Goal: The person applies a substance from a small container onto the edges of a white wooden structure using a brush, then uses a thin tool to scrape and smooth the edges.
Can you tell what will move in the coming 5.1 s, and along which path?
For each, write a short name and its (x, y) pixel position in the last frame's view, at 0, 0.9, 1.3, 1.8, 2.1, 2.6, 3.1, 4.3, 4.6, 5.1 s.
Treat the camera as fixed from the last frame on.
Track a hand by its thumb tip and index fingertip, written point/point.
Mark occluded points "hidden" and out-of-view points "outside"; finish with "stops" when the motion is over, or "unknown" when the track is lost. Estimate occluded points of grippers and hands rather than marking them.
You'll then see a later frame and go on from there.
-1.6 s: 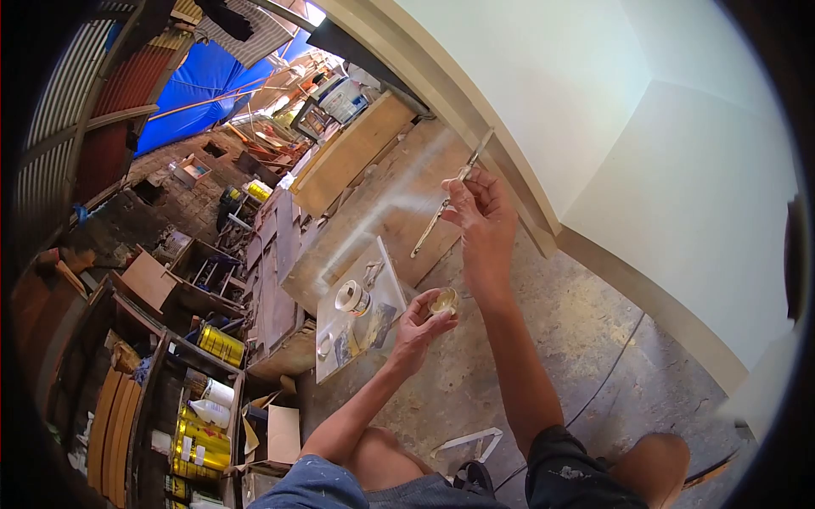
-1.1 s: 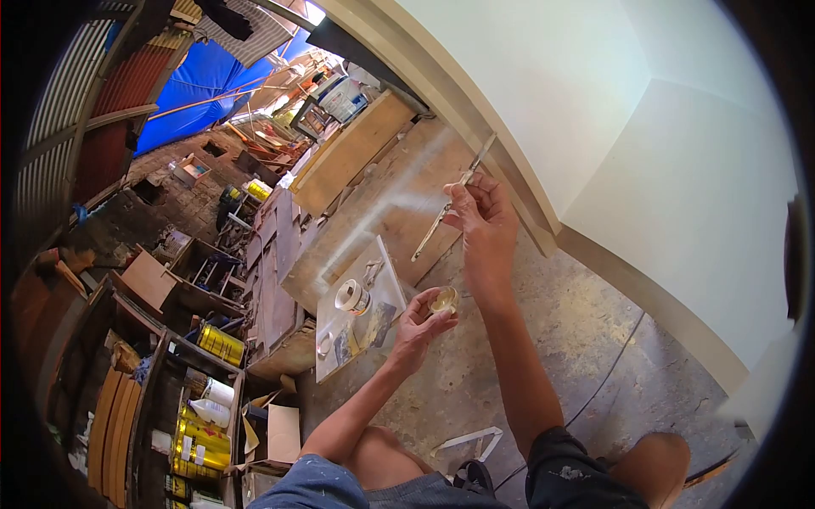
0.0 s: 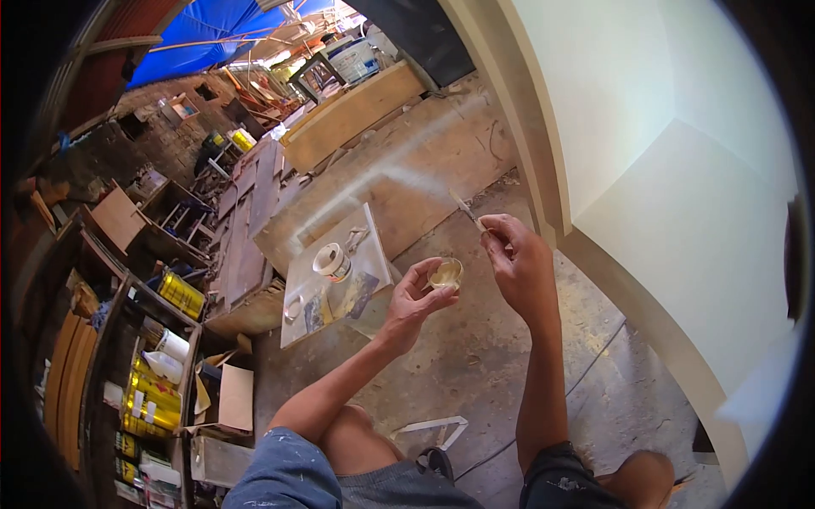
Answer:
thin paintbrush: (485, 230) (405, 215) (408, 209) (552, 281) (600, 310) (603, 294) (611, 321) (619, 340) (630, 336) (604, 289)
small cup of beige paint: (444, 274) (437, 232) (433, 211) (468, 273) (509, 299) (542, 314) (548, 332) (541, 347) (541, 348) (503, 337)
right hand: (489, 235)/(487, 223) (416, 222)/(408, 206) (423, 220)/(414, 201) (550, 283)/(538, 270) (599, 315)/(590, 303) (616, 298)/(606, 286) (613, 328)/(600, 316) (629, 336)/(622, 333) (630, 338)/(623, 332) (602, 290)/(593, 280)

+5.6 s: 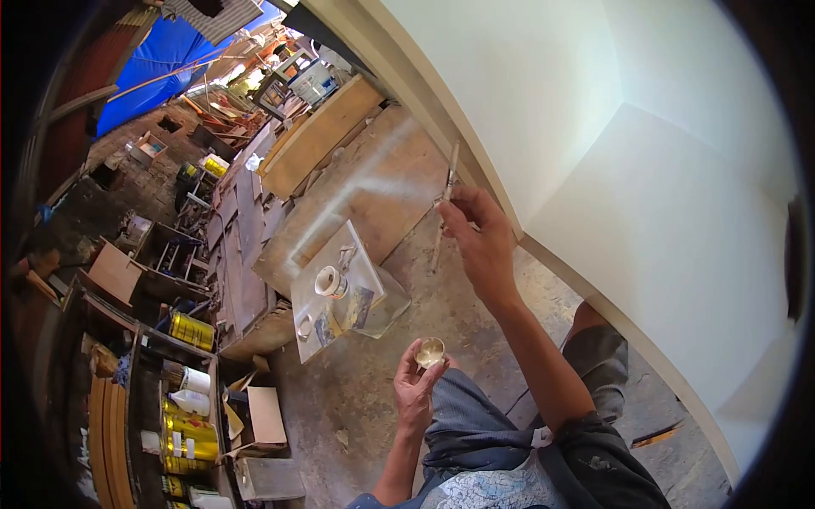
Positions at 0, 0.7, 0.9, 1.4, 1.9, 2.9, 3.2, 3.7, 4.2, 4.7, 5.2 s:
thin paintbrush: (446, 204) (429, 189) (427, 186) (424, 184) (424, 184) (426, 187) (427, 191) (428, 193) (430, 196) (431, 198) (432, 203)
small cup of beige paint: (429, 352) (421, 361) (421, 361) stops
right hand: (445, 205)/(446, 199) (430, 182)/(432, 178) (429, 180)/(430, 176) (426, 177)/(428, 173) (425, 176)/(428, 173) (429, 179)/(430, 176) (429, 182)/(430, 179) (432, 183)/(432, 181) (434, 185)/(434, 184) (433, 185)/(433, 184) (437, 192)/(436, 190)

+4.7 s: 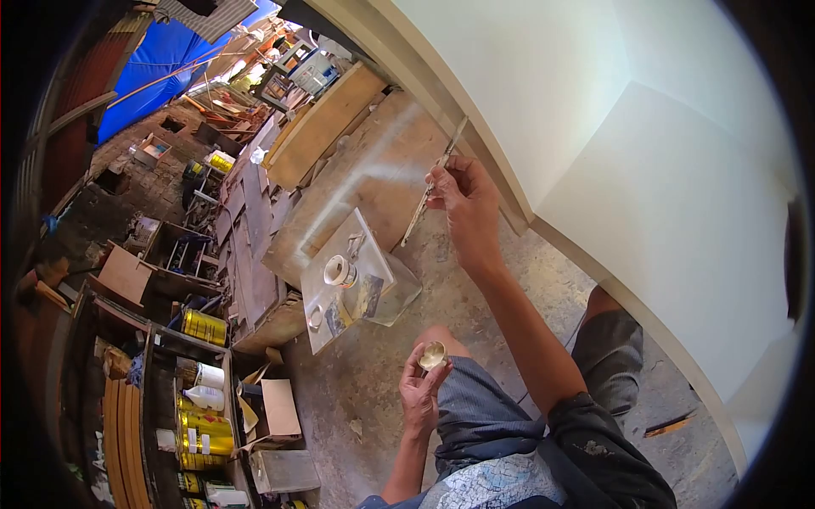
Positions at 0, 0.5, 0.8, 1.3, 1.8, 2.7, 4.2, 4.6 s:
thin paintbrush: (436, 181) (437, 186) (439, 184) (439, 188) (438, 191) (440, 198) (508, 291) (505, 297)
small cup of beige paint: (432, 356) (432, 357) (432, 356) (433, 357) (433, 357) (433, 357) (474, 312) (473, 314)
right hand: (437, 167)/(437, 166) (441, 174)/(441, 172) (443, 172)/(442, 171) (443, 176)/(443, 175) (443, 179)/(444, 178) (443, 187)/(442, 184) (510, 298)/(498, 294) (505, 303)/(498, 299)

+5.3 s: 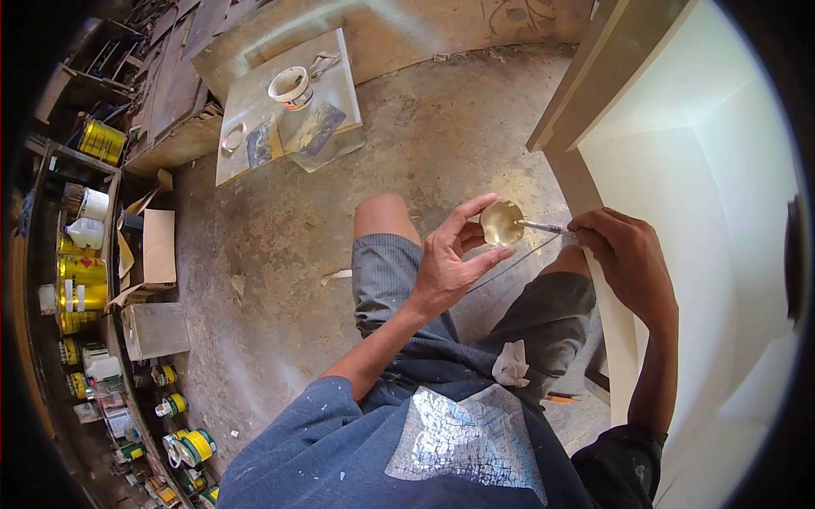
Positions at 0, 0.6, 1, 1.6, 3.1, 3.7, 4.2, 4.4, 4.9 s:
thin paintbrush: (573, 233) (603, 237) (630, 174) outside hidden hidden hidden hidden hidden
small cup of beige paint: (502, 223) (502, 225) (491, 218) (420, 227) (392, 237) stops
left hand: (508, 254)/(494, 197) (505, 253)/(492, 199) (495, 244)/(482, 192) (428, 248)/(410, 207) (398, 254)/(380, 218) (395, 256)/(379, 221) stops
right hand: (587, 233)/(583, 230) (597, 253)/(598, 239) (631, 179)/(622, 161) outside unknown

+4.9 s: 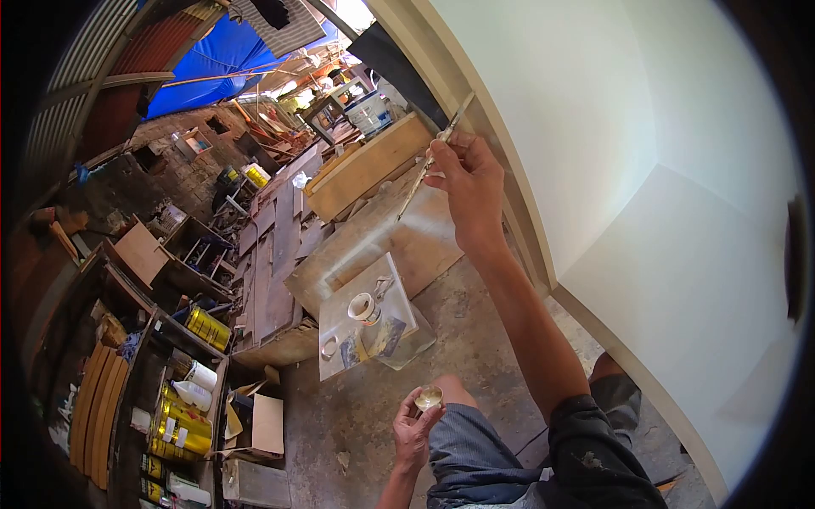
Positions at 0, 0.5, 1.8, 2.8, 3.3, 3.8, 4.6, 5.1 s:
thin paintbrush: (436, 155) (438, 160) (442, 162) (440, 171) (442, 175) stops
right hand: (437, 142)/(437, 141) (439, 146)/(439, 146) (444, 151)/(444, 152) (444, 153)/(442, 152) (447, 158)/(445, 159) stops

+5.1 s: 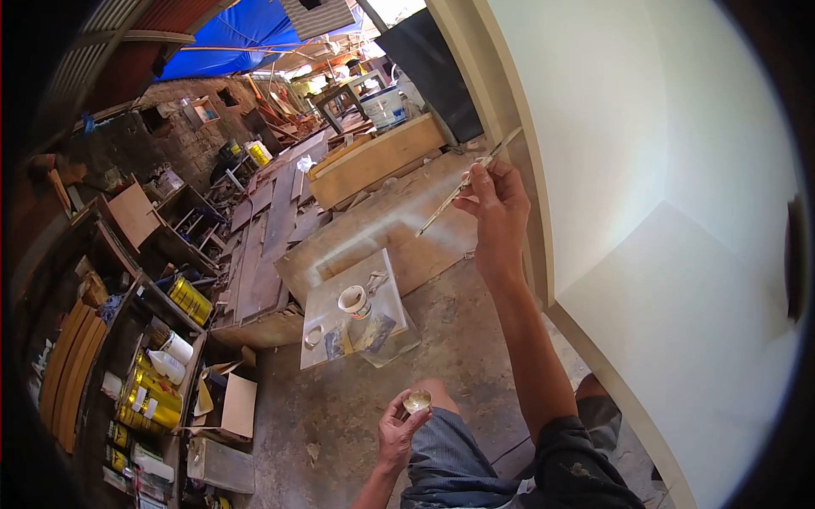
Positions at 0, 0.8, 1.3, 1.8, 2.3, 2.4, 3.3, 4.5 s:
thin paintbrush: (469, 182) (472, 188) (481, 263) (519, 333) (524, 334) (526, 335) (528, 343) (546, 351)
small cup of beige paint: (416, 402) (417, 395) (418, 391) (469, 364) (492, 351) (492, 350) (487, 358) (495, 364)
right hand: (478, 165)/(476, 166) (481, 173)/(477, 175) (486, 251)/(481, 246) (514, 337)/(508, 323) (534, 344)/(526, 331) (534, 350)/(523, 335) (534, 349)/(530, 340) (553, 357)/(548, 347)

